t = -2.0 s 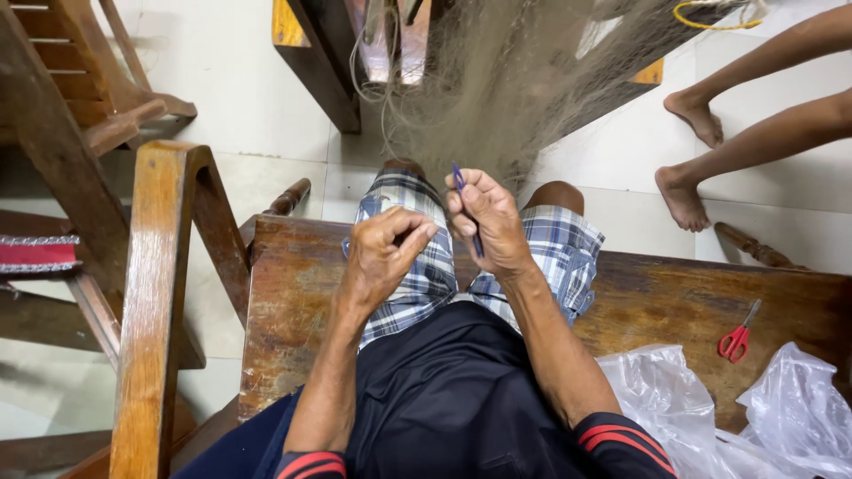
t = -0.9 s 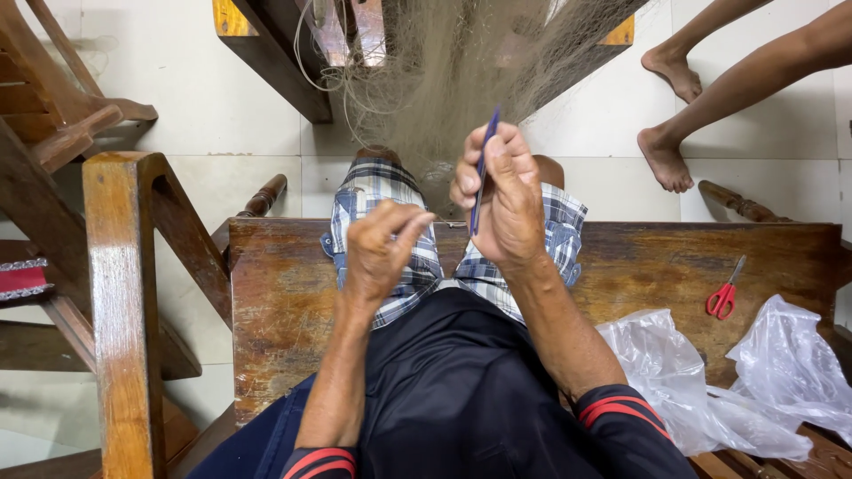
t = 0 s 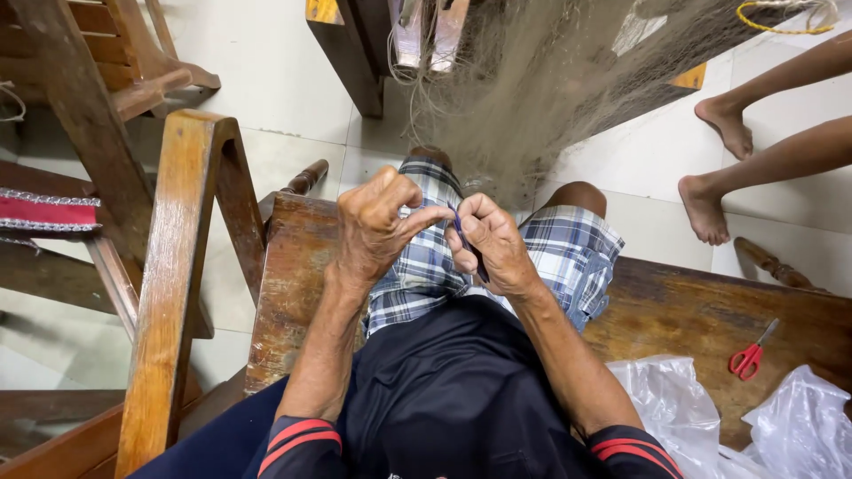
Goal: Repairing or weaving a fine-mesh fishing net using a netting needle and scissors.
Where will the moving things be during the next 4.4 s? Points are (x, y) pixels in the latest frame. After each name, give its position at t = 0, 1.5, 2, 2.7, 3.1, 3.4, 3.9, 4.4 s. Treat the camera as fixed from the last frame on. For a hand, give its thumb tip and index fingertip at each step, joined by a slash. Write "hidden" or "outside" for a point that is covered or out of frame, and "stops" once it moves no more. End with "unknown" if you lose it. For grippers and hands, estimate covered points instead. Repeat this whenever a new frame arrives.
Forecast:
purple netting needle: (471, 247) (525, 201) (545, 188) (542, 208) (528, 205) (541, 206) (554, 196) (523, 227)
left hand: (450, 205)/(410, 211) (508, 270)/(518, 266) (509, 257)/(517, 255) (482, 182)/(457, 188) (490, 196)/(465, 203) (505, 179)/(475, 188) (528, 186)/(471, 184) (526, 185)/(490, 187)
right hand: (465, 218)/(458, 218) (532, 180)/(526, 170) (558, 164)/(554, 154) (543, 186)/(533, 178) (528, 186)/(515, 179) (545, 189)/(527, 179) (563, 181)/(539, 166) (531, 205)/(524, 198)

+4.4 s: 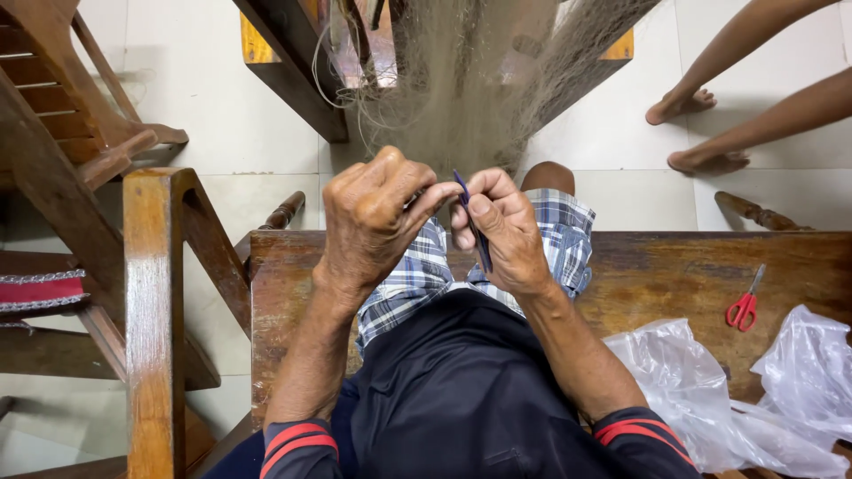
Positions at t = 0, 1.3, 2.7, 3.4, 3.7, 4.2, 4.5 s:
purple netting needle: (474, 221) (486, 202) (459, 231) (460, 242) (460, 242) (461, 247) (471, 219)
left hand: (456, 181)/(425, 190) (435, 201)/(443, 208) (442, 208)/(440, 206) (443, 210)/(441, 213) (442, 209)/(441, 214) (441, 213)/(438, 221) (432, 223)/(438, 230)
right hand: (476, 199)/(471, 193) (487, 174)/(479, 172) (458, 214)/(440, 199) (459, 221)/(454, 219) (459, 223)/(454, 223) (452, 231)/(457, 234) (468, 199)/(461, 200)

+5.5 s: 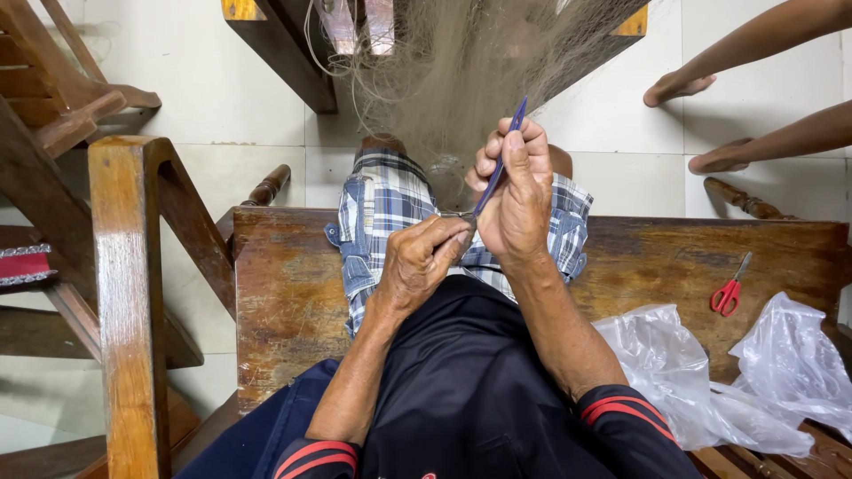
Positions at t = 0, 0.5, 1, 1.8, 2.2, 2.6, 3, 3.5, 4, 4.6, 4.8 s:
purple netting needle: (499, 160) (456, 192) (447, 219) (461, 236) (477, 167) (510, 157) (513, 163) (479, 181) (450, 217) (456, 230) (458, 235)
left hand: (466, 232)/(475, 226) (410, 202)/(403, 207) (424, 189)/(420, 189) (422, 212)/(421, 227) (413, 211)/(419, 209) (482, 245)/(492, 240) (474, 236)/(483, 233) (434, 184)/(429, 184) (436, 198)/(429, 194) (436, 196)/(430, 197) (438, 201)/(431, 205)
right hand: (515, 133)/(506, 124) (455, 168)/(452, 159) (444, 197)/(439, 195) (453, 209)/(448, 217) (481, 138)/(466, 137) (524, 129)/(507, 126) (529, 131)/(511, 128) (483, 147)/(476, 144) (451, 192)/(440, 196) (447, 212)/(445, 208) (446, 218)/(446, 214)

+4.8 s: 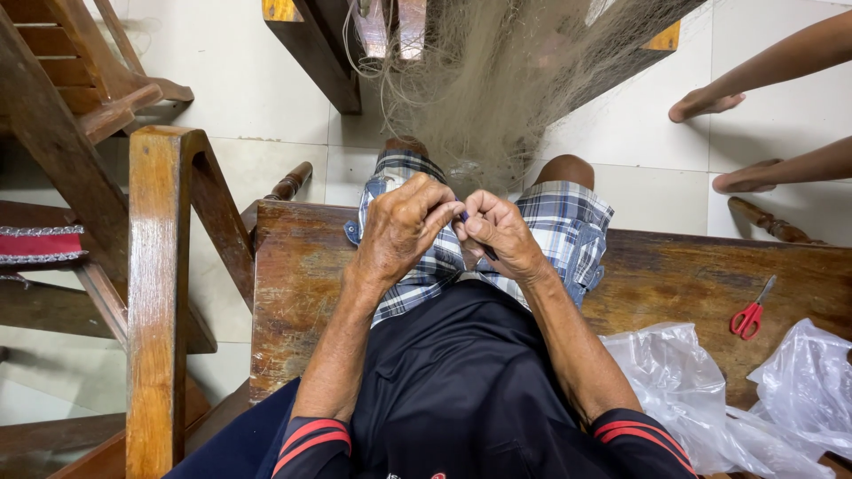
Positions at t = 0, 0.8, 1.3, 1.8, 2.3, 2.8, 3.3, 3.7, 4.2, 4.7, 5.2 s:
purple netting needle: (477, 238) (510, 173) (542, 166) (507, 196) (482, 232) (486, 240) (508, 205) (526, 166) (544, 162) (481, 189) (460, 213)
left hand: (459, 203)/(452, 207) (445, 228)/(456, 227) (500, 247)/(512, 240) (458, 195)/(454, 196) (470, 196)/(465, 194) (470, 199)/(464, 206) (449, 214)/(453, 221) (459, 230)/(468, 224) (497, 254)/(508, 247) (425, 187)/(419, 187) (443, 197)/(436, 200)
right hand: (465, 221)/(465, 217) (509, 147)/(503, 137) (559, 140)/(543, 126) (512, 170)/(508, 156) (486, 205)/(478, 203) (477, 220)/(479, 217) (508, 181)/(502, 184) (543, 137)/(527, 134) (567, 134)/(552, 131) (496, 164)/(487, 161) (457, 197)/(458, 187)

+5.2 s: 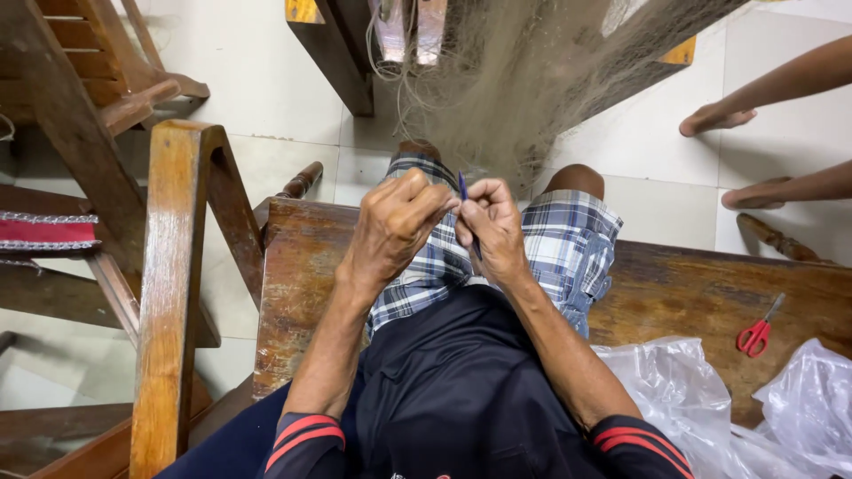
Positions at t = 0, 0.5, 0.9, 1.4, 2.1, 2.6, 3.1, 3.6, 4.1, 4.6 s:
purple netting needle: (470, 216) (476, 233) (479, 241) (481, 246) (512, 189) (526, 184) (524, 189) (469, 224) (472, 235) (482, 247)
left hand: (455, 198)/(448, 202) (465, 197)/(456, 199) (465, 199)/(457, 202) (467, 202)/(462, 207) (467, 233)/(477, 233) (497, 250)/(502, 247) (477, 231)/(480, 230) (457, 198)/(447, 201) (459, 199)/(436, 206) (465, 205)/(446, 216)
right hand: (468, 199)/(469, 189) (481, 220)/(475, 214) (477, 223)/(476, 217) (480, 225)/(475, 226) (515, 165)/(505, 158) (536, 163)/(525, 153) (532, 165)/(519, 158) (471, 201)/(461, 186) (474, 212)/(468, 208) (473, 225)/(474, 219)

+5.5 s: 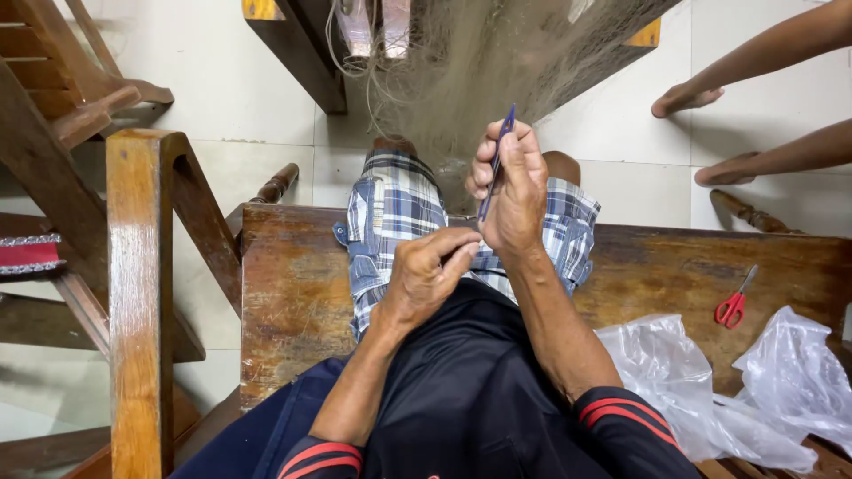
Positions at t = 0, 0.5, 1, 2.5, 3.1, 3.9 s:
purple netting needle: (497, 165) (512, 166) (466, 194) (464, 232) (496, 178) (507, 176)
left hand: (473, 244)/(481, 235) (479, 245)/(487, 241) (425, 189)/(414, 195) (448, 205)/(448, 215) (472, 236)/(480, 231) (443, 207)/(445, 207)
right hand: (510, 135)/(495, 128) (531, 139)/(514, 129) (464, 166)/(453, 156) (459, 223)/(460, 224) (505, 146)/(499, 143) (513, 146)/(502, 138)

